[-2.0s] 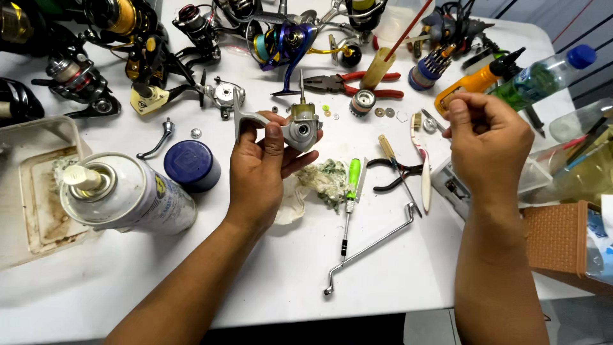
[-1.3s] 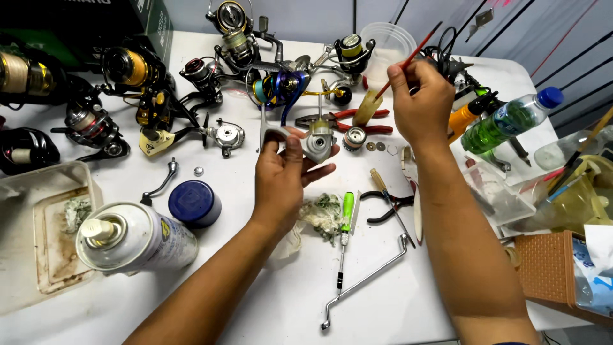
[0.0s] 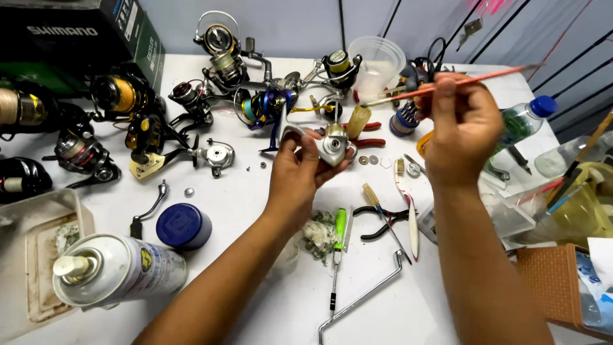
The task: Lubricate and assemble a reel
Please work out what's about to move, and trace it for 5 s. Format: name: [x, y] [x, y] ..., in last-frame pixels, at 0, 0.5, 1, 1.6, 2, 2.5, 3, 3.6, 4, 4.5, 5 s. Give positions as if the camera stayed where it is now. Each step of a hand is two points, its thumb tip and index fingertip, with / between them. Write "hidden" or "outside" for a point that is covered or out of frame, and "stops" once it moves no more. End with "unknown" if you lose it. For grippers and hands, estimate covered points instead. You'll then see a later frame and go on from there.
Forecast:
silver reel body: [326, 144] [314, 217] [313, 219] [314, 220] [313, 219] [312, 220] [312, 221] [312, 222] [310, 221] [310, 221] [312, 226]
red-handled paintbrush: [450, 83] [428, 256] [420, 262] [414, 272] [395, 281] [372, 291] [389, 289] [373, 291] [374, 290] [398, 285] [397, 290]
left hand: [309, 137]/[321, 138] [297, 211]/[310, 210] [302, 221]/[311, 215] [303, 223]/[312, 217] [312, 226]/[314, 219] [312, 225]/[311, 221] [300, 227]/[310, 218] [300, 224]/[310, 218] [299, 227]/[308, 220] [300, 230]/[309, 218] [294, 219]/[315, 217]
right hand: [445, 80]/[437, 81] [405, 246]/[416, 247] [407, 261]/[425, 256] [391, 263]/[409, 260] [375, 270]/[389, 267] [359, 290]/[362, 275] [380, 296]/[394, 286] [373, 314]/[374, 296] [374, 309]/[379, 298] [389, 282]/[408, 284] [391, 298]/[409, 297]

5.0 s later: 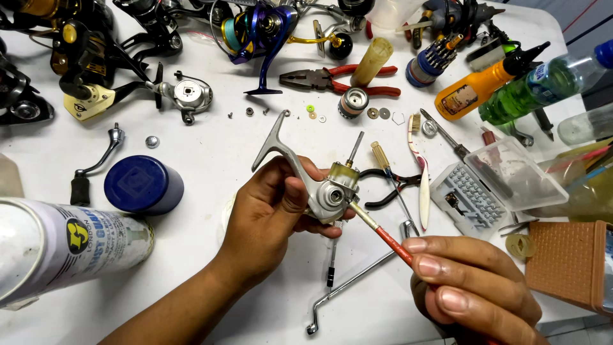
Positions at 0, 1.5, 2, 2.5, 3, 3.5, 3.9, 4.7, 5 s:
silver reel body: [321, 192] [323, 195] [323, 196] [329, 199] stops
red-handled paintbrush: [436, 282] [398, 283] [407, 283] [458, 282] [451, 283] [411, 285] [408, 290] [421, 295] [427, 291]
left hand: [299, 183]/[323, 180] [304, 182]/[323, 183] [305, 191]/[324, 184] [305, 192]/[333, 189] [311, 194]/[335, 192] [311, 198]/[329, 190] [314, 203]/[326, 191] [311, 210]/[326, 194] [318, 217]/[324, 195]
right hand: [422, 289]/[452, 291] [411, 332]/[411, 318] [408, 312]/[428, 299] [462, 296]/[485, 282] [437, 285]/[463, 277] [410, 312]/[431, 313] [419, 314]/[420, 285] [439, 318]/[446, 295] [475, 322]/[451, 280]

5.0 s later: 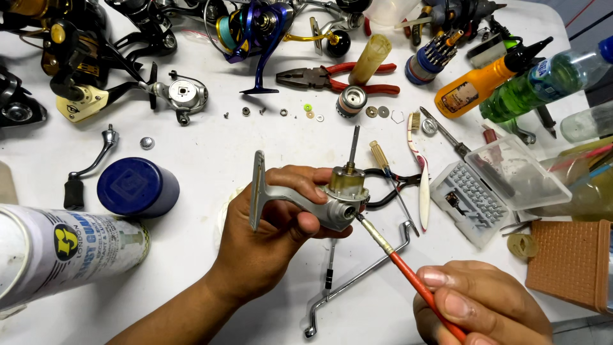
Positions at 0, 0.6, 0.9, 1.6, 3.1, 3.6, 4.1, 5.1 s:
silver reel body: [327, 203] [324, 205] [323, 207] [309, 187] [301, 186] [300, 191] [295, 194] [309, 200]
red-handled paintbrush: [426, 295] [420, 294] [429, 294] [552, 90] [503, 270] [379, 277] [370, 280] [412, 289]
left hand: [313, 222]/[320, 198] [328, 231]/[318, 209] [328, 230]/[316, 210] [306, 206]/[300, 188] [287, 203]/[293, 184] [302, 213]/[292, 198] [308, 218]/[284, 203] [299, 220]/[296, 204]
right hand: [476, 328]/[451, 284] [432, 322]/[433, 292] [438, 326]/[470, 324] [523, 83]/[531, 76] [523, 243]/[461, 224] [380, 298]/[401, 314] [367, 309]/[382, 312] [409, 309]/[438, 311]

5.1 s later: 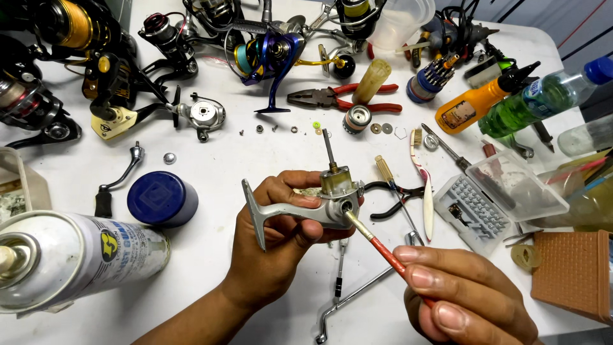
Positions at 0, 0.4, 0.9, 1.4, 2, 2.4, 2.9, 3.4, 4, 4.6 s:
red-handled paintbrush: [419, 287] [426, 291] [431, 294] [422, 293] [429, 295] [436, 290] [450, 288] [463, 285] [432, 296] [406, 293]
left hand: [316, 224]/[312, 211] [312, 228]/[318, 206] [314, 223]/[323, 205] [314, 224]/[323, 204] [316, 225]/[321, 202] [324, 226]/[321, 210] [323, 224]/[319, 209] [316, 223]/[322, 206] [313, 220]/[320, 201] [305, 207]/[319, 201]
right hand: [417, 307]/[443, 307] [434, 313]/[459, 319] [442, 320]/[472, 324] [427, 313]/[451, 314] [422, 308]/[448, 308] [432, 279]/[449, 277] [450, 309]/[487, 294] [452, 291]/[469, 274] [436, 318]/[464, 314] [417, 320]/[427, 318]

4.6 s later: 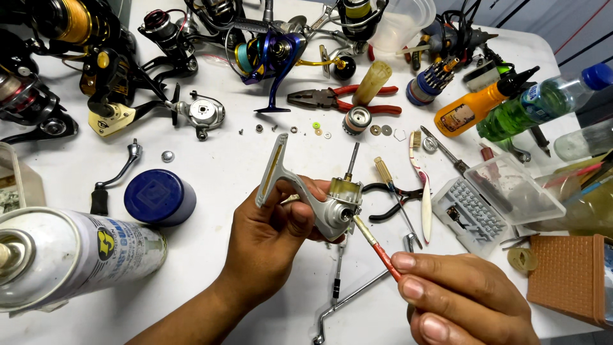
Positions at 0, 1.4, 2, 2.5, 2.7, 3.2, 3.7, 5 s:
silver reel body: [329, 208] [329, 206] [325, 204] [323, 199] [313, 188] [302, 183] [326, 200] [392, 163]
red-handled paintbrush: [410, 292] [466, 288] [486, 271] [486, 266] [521, 172] [420, 54] [420, 49] [420, 49]
left hand: [307, 206]/[320, 200] [315, 210]/[325, 202] [316, 211]/[322, 200] [310, 205]/[317, 193] [295, 188]/[307, 179] [292, 184]/[302, 171] [317, 202]/[324, 194] [188, 176]/[191, 160]
right hand: [418, 320]/[428, 319] [430, 284]/[466, 263] [444, 250]/[458, 252] [437, 244]/[459, 241] [494, 155]/[490, 160] [400, 58]/[418, 40] [380, 251]/[331, 189] [480, 180]/[444, 224]

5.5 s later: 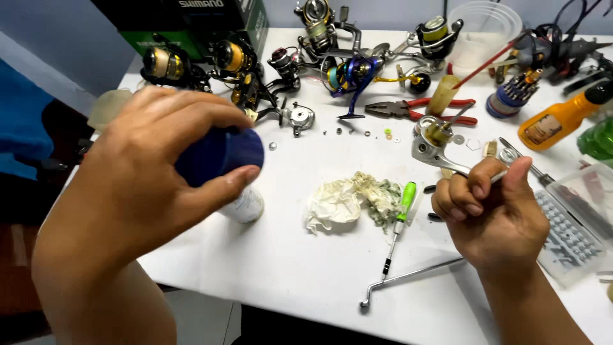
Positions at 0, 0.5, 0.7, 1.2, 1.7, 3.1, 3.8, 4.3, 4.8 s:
silver reel body: [433, 144] [422, 145] [417, 149] [413, 149] [416, 148] [420, 144] [382, 165] [365, 169] [371, 171]
blue spray can cap: [218, 155] [166, 164] [185, 165] [194, 160] [192, 159] [159, 154] stops
small round silver cap: [272, 146] [272, 146] [272, 146] [272, 146] [272, 146] hidden hidden hidden [404, 171]
left hand: [250, 176]/[246, 130] [191, 158]/[177, 102] [215, 167]/[209, 116] [219, 163]/[220, 130] [218, 163]/[223, 133] [269, 156]/[277, 144] [372, 164]/[389, 169] [363, 157]/[380, 163] [366, 163]/[383, 162]
right hand: [522, 159]/[483, 199] [498, 158]/[465, 197] [491, 160]/[462, 198] [485, 162]/[455, 199] [484, 161]/[454, 197] [486, 166]/[447, 197] [358, 214]/[358, 208] [379, 174]/[383, 162] [392, 171]/[400, 160]

